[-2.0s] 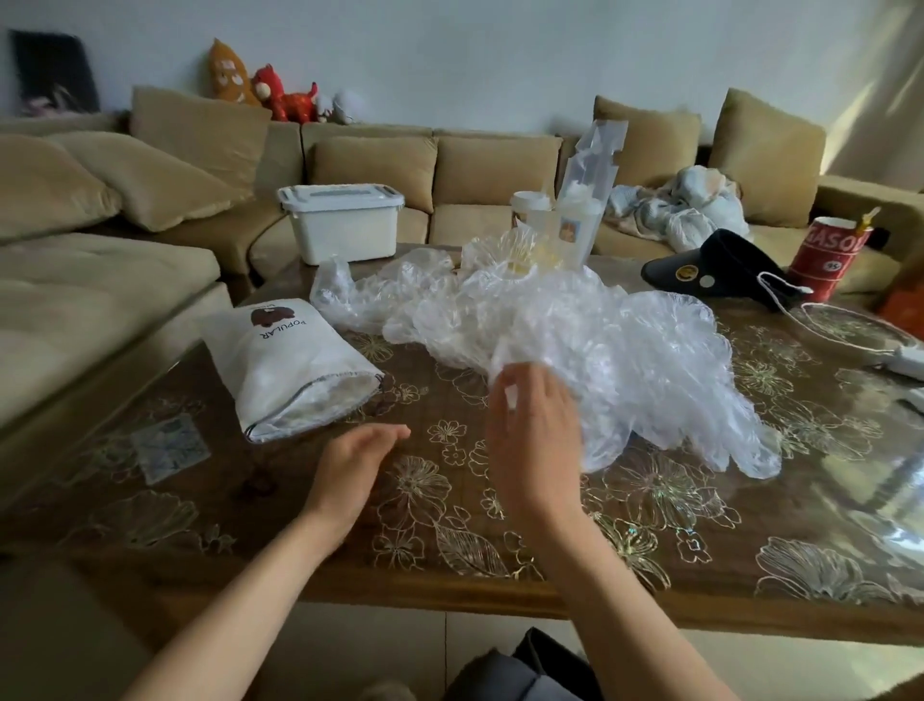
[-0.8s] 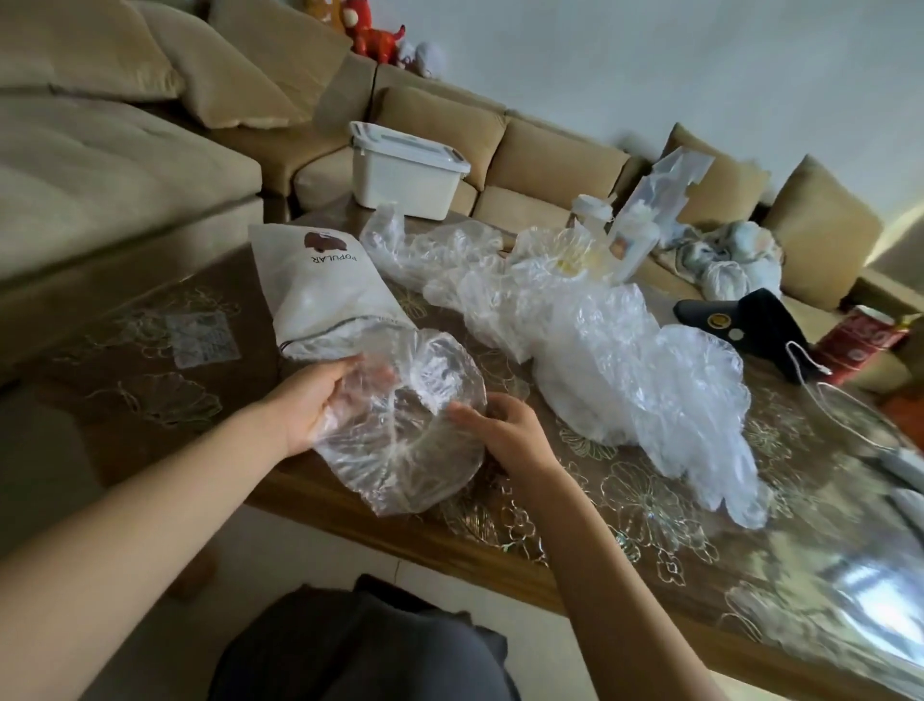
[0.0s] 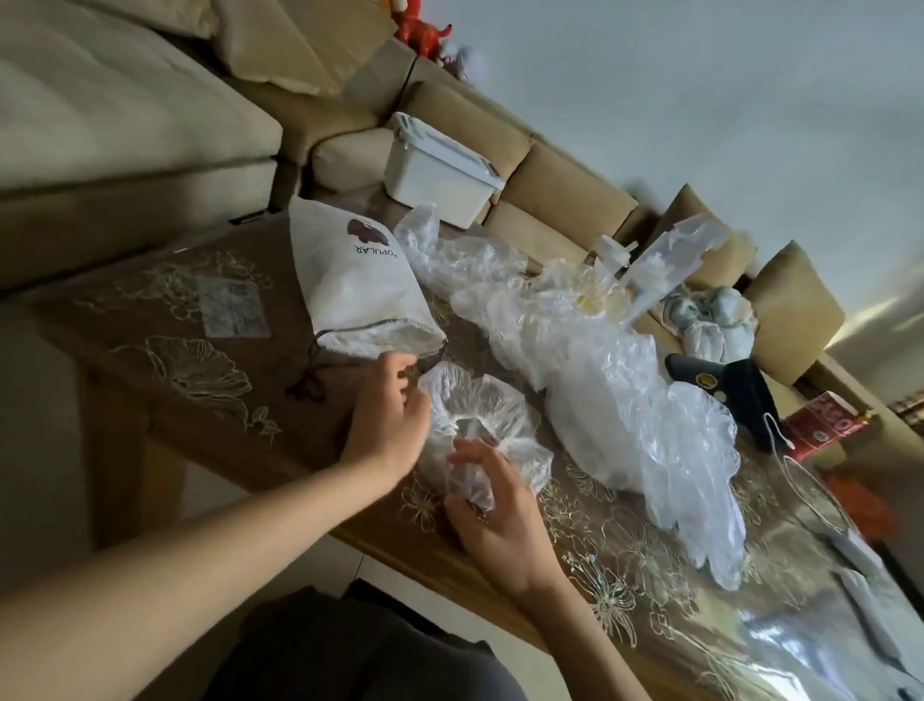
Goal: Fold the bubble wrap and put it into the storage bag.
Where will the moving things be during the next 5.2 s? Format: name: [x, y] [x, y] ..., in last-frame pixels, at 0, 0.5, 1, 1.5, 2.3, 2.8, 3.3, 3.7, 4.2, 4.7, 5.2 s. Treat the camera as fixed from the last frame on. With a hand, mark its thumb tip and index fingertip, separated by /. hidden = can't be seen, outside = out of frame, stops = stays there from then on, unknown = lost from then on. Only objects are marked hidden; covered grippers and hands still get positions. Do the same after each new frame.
clear plastic wrap cover: [481, 431] [473, 436] [480, 440] [493, 463] [483, 449] [493, 424] [492, 493] [547, 526] [484, 524] [489, 557] [470, 477]
left hand: [419, 380]/[415, 354] [479, 431]/[464, 373] [467, 487]/[489, 429] [454, 517]/[456, 469] [463, 402]/[442, 412] [475, 379]/[472, 372] [611, 409]/[552, 380] [577, 481]/[563, 479] [509, 457]/[517, 454] [555, 568]/[534, 544] [492, 462]/[492, 468]
right hand: [448, 491]/[442, 460] [485, 428]/[499, 396] [492, 509]/[500, 447] [531, 512]/[522, 491] [547, 450]/[557, 464] [589, 452]/[583, 459] [491, 438]/[473, 422] [563, 493]/[547, 478] [546, 489]/[538, 473] [550, 520]/[528, 495] [479, 522]/[479, 480]

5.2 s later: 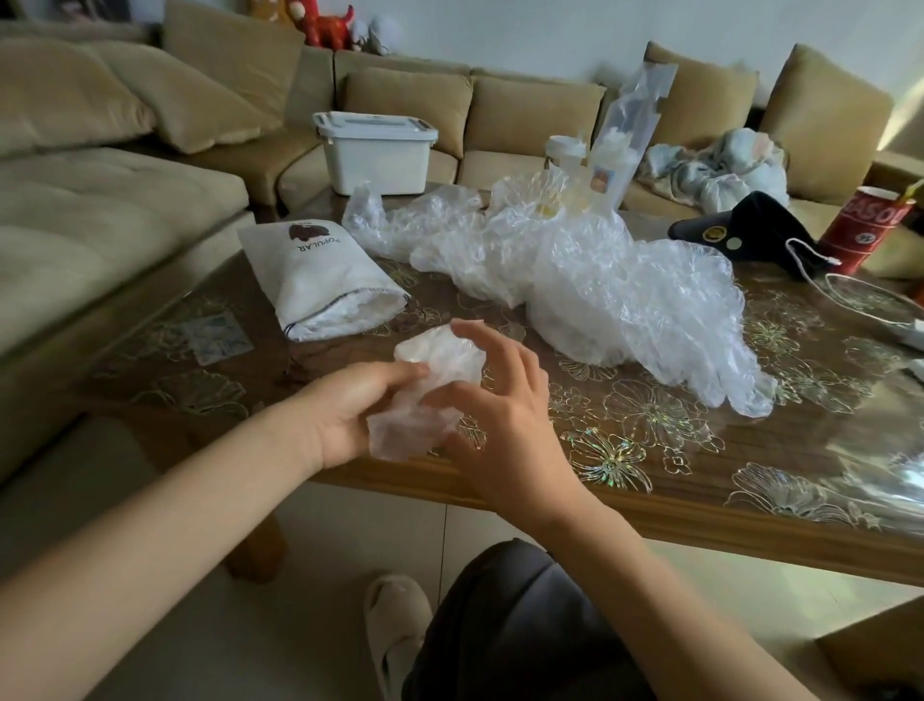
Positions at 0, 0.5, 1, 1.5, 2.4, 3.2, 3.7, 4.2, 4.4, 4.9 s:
clear plastic wrap cover: [423, 390] [440, 411] [443, 380] [460, 384] [408, 377] [341, 335] [364, 346] [305, 333] [303, 318] [310, 325]
white drawstring storage bag with bear print: [321, 278] [321, 278] [321, 278] [321, 278] [321, 278] [321, 278] [310, 273] [288, 275] [287, 273] [296, 270]
left hand: [440, 372]/[452, 380] [436, 384]/[449, 356] [441, 401]/[448, 370] [474, 422]/[460, 380] [364, 365]/[398, 347] [324, 339]/[336, 333] [285, 313]/[292, 281] [255, 290]/[292, 278] [259, 293]/[284, 279] [272, 330]/[299, 294]
right hand: [440, 423]/[425, 388] [456, 382]/[457, 400] [442, 409]/[447, 410] [455, 407]/[468, 426] [472, 377]/[454, 362] [351, 327]/[359, 322] [369, 350]/[368, 336] [291, 331]/[294, 320] [280, 322]/[290, 321] [294, 310]/[298, 309]

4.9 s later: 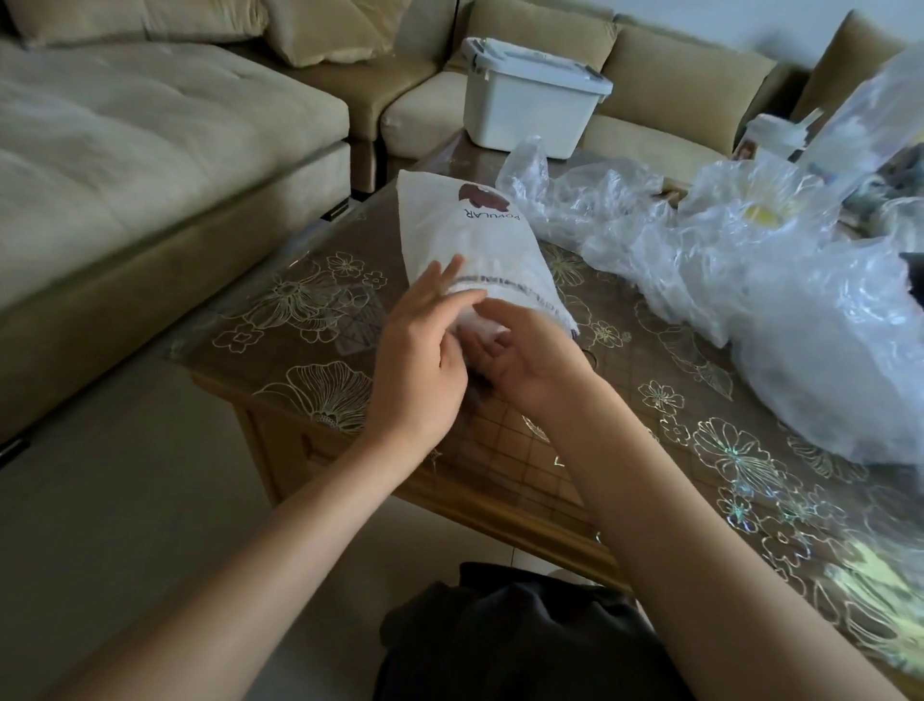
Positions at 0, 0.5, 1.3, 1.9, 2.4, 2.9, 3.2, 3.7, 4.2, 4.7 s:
clear plastic wrap cover: hidden hidden hidden [723, 430] [704, 442] [710, 456] [701, 464] [689, 462] [669, 448] [685, 445]
white drawstring storage bag with bear print: [481, 253] [483, 265] [491, 282] stops
left hand: [438, 328]/[481, 288] [487, 339]/[484, 342] [653, 412]/[655, 394] [659, 326]/[627, 345] [590, 391]/[614, 354] [621, 508]/[662, 451] [670, 520]/[679, 490] [615, 414]/[595, 455] [607, 386]/[570, 396] [695, 468]/[684, 397]
right hand: [466, 305]/[464, 301] [538, 354]/[527, 346] [833, 435]/[870, 374] [643, 527]/[610, 509] [637, 528]/[675, 412] [702, 484]/[690, 505] [735, 522]/[709, 506] [776, 457]/[804, 524] [777, 444]/[778, 455] [710, 456]/[719, 406]

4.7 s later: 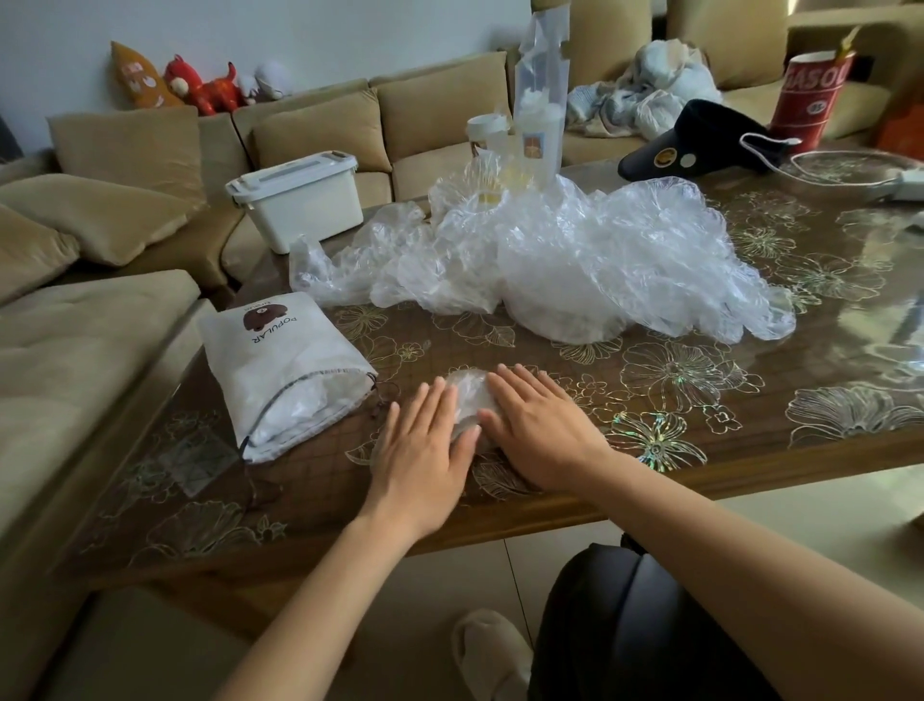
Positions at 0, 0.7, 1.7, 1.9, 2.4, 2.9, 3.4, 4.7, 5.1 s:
clear plastic wrap cover: [468, 405] [475, 412] [485, 455] [467, 463] [476, 467] [463, 349] [452, 312] [464, 314] [464, 308]
left hand: [471, 419]/[454, 371] [523, 434]/[517, 386] [470, 412]/[468, 395] [473, 414]/[474, 398] [484, 456]/[492, 444] [465, 342]/[467, 331] [443, 321]/[445, 298] [474, 292]/[484, 293] [456, 318]/[455, 296]
right hand: [480, 403]/[486, 361] [569, 323]/[550, 362] [500, 409]/[489, 407] [513, 408]/[481, 399] [531, 410]/[486, 396] [495, 393]/[467, 361] [460, 320]/[471, 330] [462, 325]/[467, 297] [466, 317]/[461, 306]

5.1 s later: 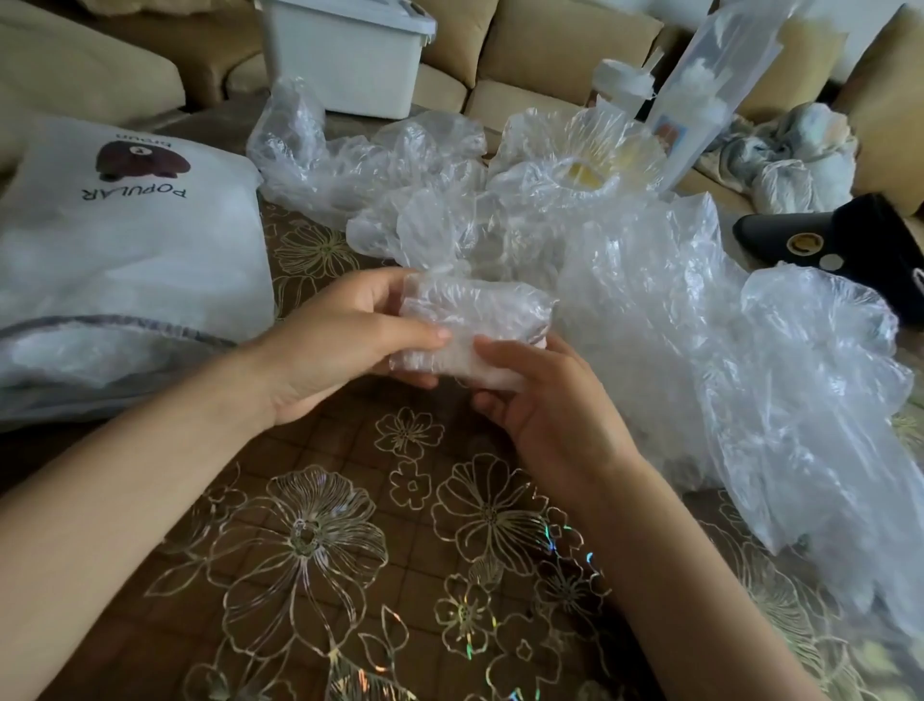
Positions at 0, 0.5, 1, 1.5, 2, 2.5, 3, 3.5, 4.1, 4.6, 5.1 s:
clear plastic wrap cover: [474, 330] [433, 364] [171, 449] [132, 444] [200, 424] hidden hidden hidden hidden hidden hidden
clear plastic wrap cover: hidden hidden hidden hidden hidden hidden hidden hidden [377, 461] [403, 472] [389, 499]
white drawstring storage bag with bear print: [130, 267] [130, 267] [130, 267] [107, 247] [119, 268] [58, 295] [44, 245] outside outside outside outside
large clear plastic wrap cover: hidden hidden hidden hidden hidden hidden hidden [658, 407] [533, 578] [715, 625] outside
left hand: [454, 340]/[470, 304] [393, 347]/[415, 356] [101, 418]/outside [98, 332]/[125, 214] [148, 289]/[194, 221] [216, 446]/[251, 320] [168, 342]/[208, 298] [386, 469]/[403, 422] [232, 384]/[277, 361] [329, 475]/[347, 401] [294, 469]/[327, 419]
right hand: [469, 346]/[471, 320] [483, 398]/[491, 380] [182, 513]/[204, 464] [151, 479]/[159, 468] [180, 388]/[238, 389] [260, 408]/[253, 400] [617, 419]/[592, 405] [810, 456]/[792, 445] [216, 531]/[240, 503] [509, 492]/[525, 429] [482, 530]/[472, 430]

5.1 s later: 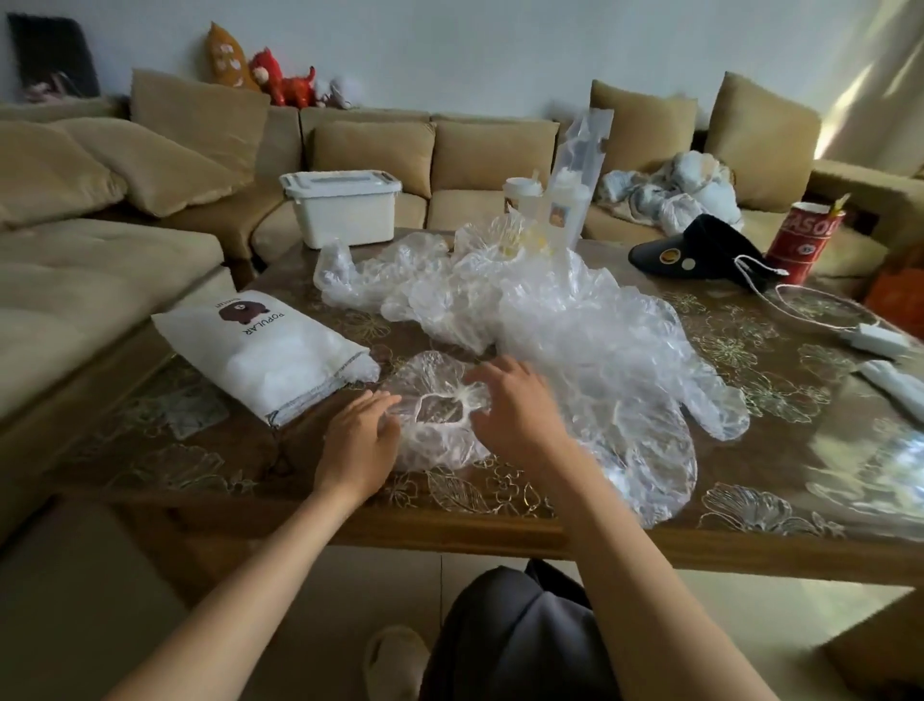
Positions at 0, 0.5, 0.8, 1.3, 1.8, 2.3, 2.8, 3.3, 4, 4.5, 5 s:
clear plastic wrap cover: [436, 411] [428, 401] [438, 410] [431, 416] [425, 425] [443, 434] [388, 408] [386, 434] [376, 461] [328, 428] [350, 415]
left hand: [393, 407]/[399, 393] [439, 435]/[400, 395] [385, 424]/[405, 413] [379, 397]/[381, 423] [370, 408]/[373, 392] [389, 428]/[384, 412] [358, 380]/[366, 356] [384, 394]/[379, 400] [398, 413]/[420, 424] [340, 410]/[359, 402] [341, 441]/[386, 408]
right hand: [475, 403]/[463, 368] [461, 386]/[454, 399] [451, 449]/[456, 414] [489, 401]/[488, 415] [495, 405]/[499, 385] [410, 431]/[428, 396] [395, 347]/[421, 305] [390, 394]/[387, 400] [427, 414]/[384, 418] [325, 466]/[308, 428] [340, 437]/[364, 401]

